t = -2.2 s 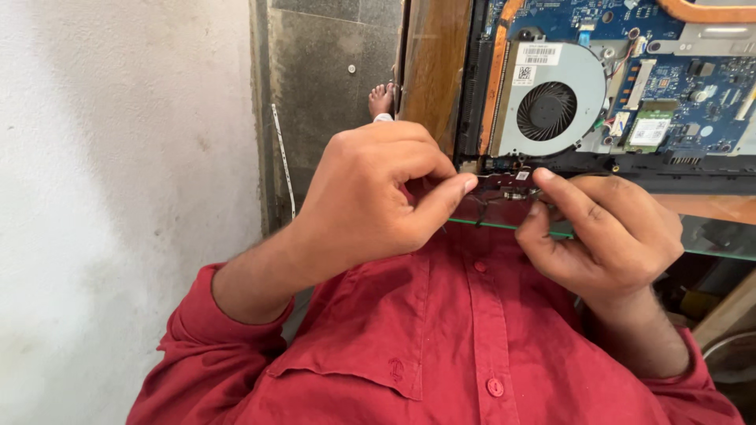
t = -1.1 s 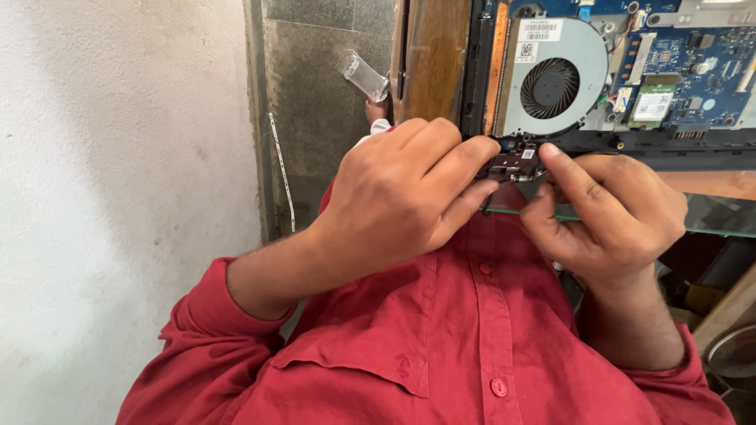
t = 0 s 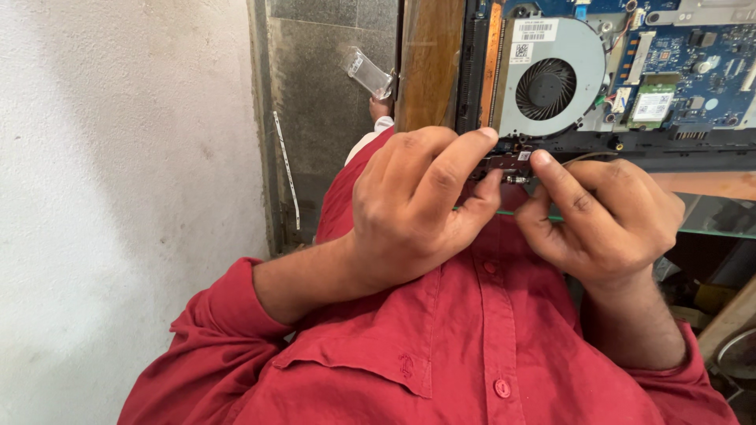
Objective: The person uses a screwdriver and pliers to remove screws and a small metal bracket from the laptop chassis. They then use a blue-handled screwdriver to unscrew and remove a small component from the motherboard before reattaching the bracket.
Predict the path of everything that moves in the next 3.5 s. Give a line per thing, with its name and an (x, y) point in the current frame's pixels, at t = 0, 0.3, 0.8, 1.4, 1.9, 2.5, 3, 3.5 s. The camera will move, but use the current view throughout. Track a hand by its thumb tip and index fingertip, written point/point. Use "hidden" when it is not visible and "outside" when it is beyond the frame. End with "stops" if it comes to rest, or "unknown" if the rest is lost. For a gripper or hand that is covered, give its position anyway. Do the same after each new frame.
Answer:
left hand: (495, 168)/(486, 132) (493, 159)/(487, 129) (496, 156)/(483, 131) (486, 168)/(471, 134) (491, 166)/(479, 127) (491, 163)/(480, 126) (483, 177)/(480, 136) (480, 172)/(477, 141)
right hand: (549, 176)/(538, 150) (534, 174)/(531, 147) (548, 171)/(536, 141) (547, 176)/(534, 140) (547, 171)/(535, 133) (544, 176)/(536, 137) (551, 174)/(547, 144) (547, 172)/(540, 144)

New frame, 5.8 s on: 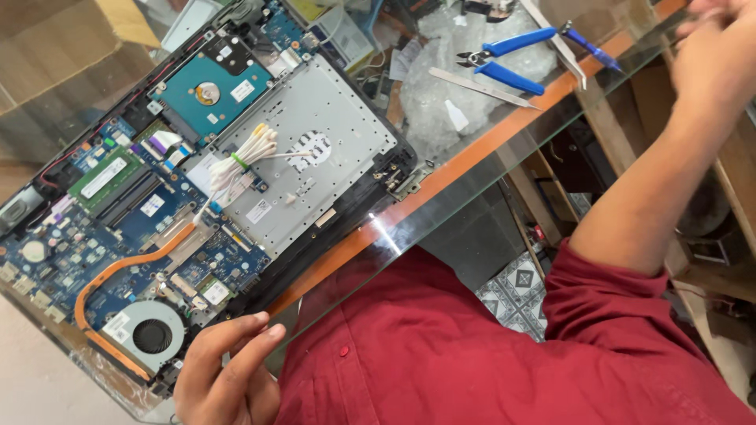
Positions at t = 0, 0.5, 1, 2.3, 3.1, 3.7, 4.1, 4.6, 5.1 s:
blue-handled precision screwdriver: (593, 50) (507, 94) (378, 160) (286, 256) (132, 265) (77, 297) (81, 285) (81, 284) (84, 302)
left hand: (259, 331)/(271, 325) (249, 416)/(248, 423) (55, 353)/(36, 348) (16, 340)/outside (21, 317)/outside (9, 326)/outside (4, 326)/outside (4, 328)/outside (17, 327)/outside

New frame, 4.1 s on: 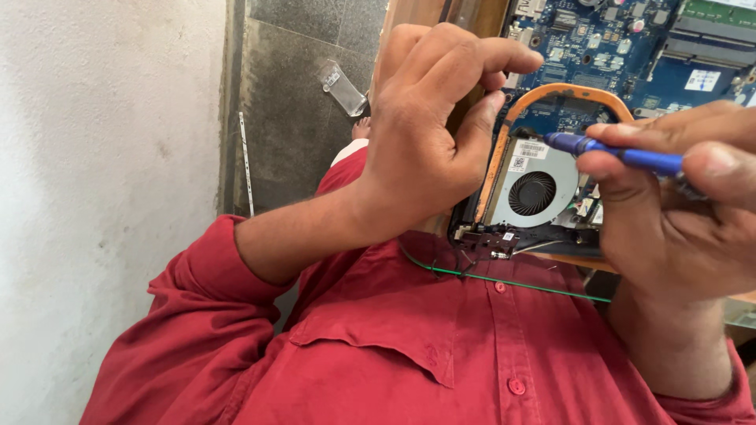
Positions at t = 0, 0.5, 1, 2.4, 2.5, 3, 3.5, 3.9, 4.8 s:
blue-handled precision screwdriver: (614, 153) (616, 155) (578, 160) (613, 176) (644, 198) (721, 252) outside outside (735, 259)
left hand: (489, 91)/(523, 69) (488, 94)/(518, 82) (495, 107)/(516, 98) (520, 166)/(568, 128) (519, 165)/(587, 115) (526, 170)/(616, 119) (686, 134)/outside (682, 101)/(753, 76) (598, 207)/(588, 193)
right hand: (578, 146)/(686, 110) (565, 144)/(618, 119) (610, 166)/(639, 154) (575, 185)/(590, 187) (580, 189)/(606, 185) (653, 225)/(696, 226) outside outside/(753, 289) outside/(750, 258)

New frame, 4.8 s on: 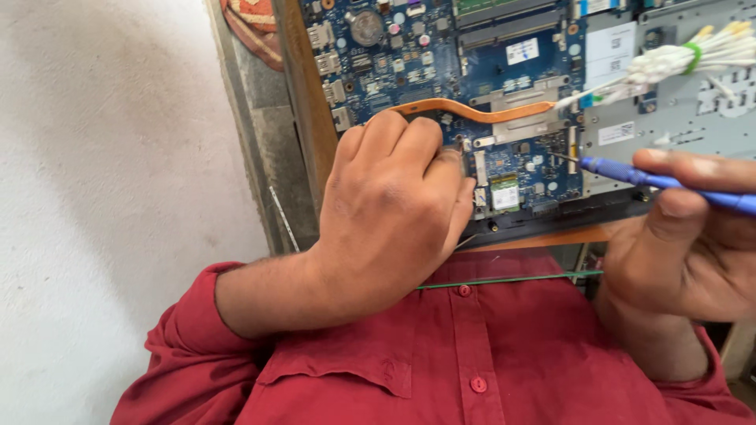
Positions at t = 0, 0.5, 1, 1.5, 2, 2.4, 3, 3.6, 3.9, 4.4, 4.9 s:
blue-handled precision screwdriver: (667, 184) (650, 215) (565, 196) (545, 178) (547, 172) (546, 169) (631, 172) (593, 162) (577, 167) (578, 160) (577, 161)
left hand: (466, 184)/(448, 175) (465, 160)/(446, 149) (469, 155)/(458, 166) (465, 152)/(461, 153) (471, 154)/(459, 155) (469, 153)/(458, 155) (458, 149)/(452, 145) (453, 147)/(446, 129) (453, 147)/(443, 134) (455, 141)/(446, 124) (449, 146)/(443, 135)
right hand: (716, 197)/(689, 177) (688, 199)/(674, 176) (559, 210)/(615, 176) (534, 189)/(575, 155) (533, 184)/(579, 150) (533, 180)/(582, 145) (658, 176)/(653, 151) (527, 157)/(534, 145) (511, 160)/(540, 139) (515, 149)/(587, 144) (508, 156)/(572, 144)

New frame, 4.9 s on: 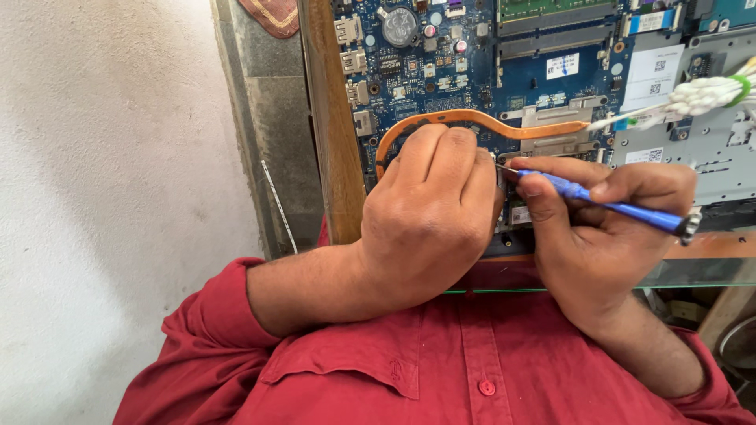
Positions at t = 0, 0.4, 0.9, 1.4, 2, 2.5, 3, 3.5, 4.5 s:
left hand: (473, 176)/(468, 165) (477, 176)/(470, 166) (473, 178)/(466, 167) (478, 176)/(467, 165) (476, 178)/(470, 171) (477, 180)/(470, 173) (480, 181)/(471, 171) stops
right hand: (527, 184)/(593, 182) (529, 189)/(549, 186) (531, 184)/(606, 187) (527, 184)/(605, 182) (529, 180)/(606, 191) (530, 178)/(603, 189) (530, 183)/(607, 185) (521, 189)/(594, 191) (522, 186)/(595, 186)

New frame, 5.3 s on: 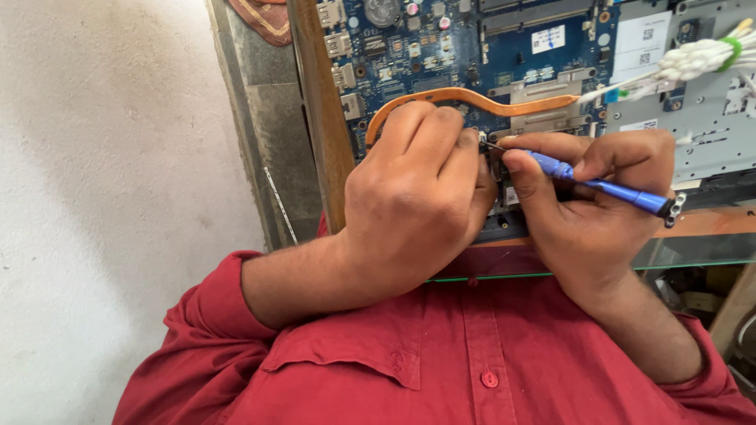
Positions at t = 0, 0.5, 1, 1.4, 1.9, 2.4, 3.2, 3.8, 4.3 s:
blue-handled precision screwdriver: (586, 179) (589, 170) (586, 178) (580, 170) (591, 164) (594, 181) (591, 171) (591, 168) (586, 167)
left hand: (479, 159)/(471, 138) (472, 155)/(464, 145) (466, 157)/(459, 152) (467, 157)/(454, 159) (454, 157)/(445, 157) (462, 152)/(457, 132) (464, 148)/(454, 137) (467, 148)/(458, 130) (461, 141)/(452, 131)
right hand: (517, 162)/(592, 162) (524, 161)/(596, 156) (520, 159)/(593, 162) (515, 158)/(583, 154) (524, 145)/(597, 153) (527, 157)/(602, 166) (519, 159)/(596, 159) (521, 147)/(599, 155) (517, 149)/(588, 152)

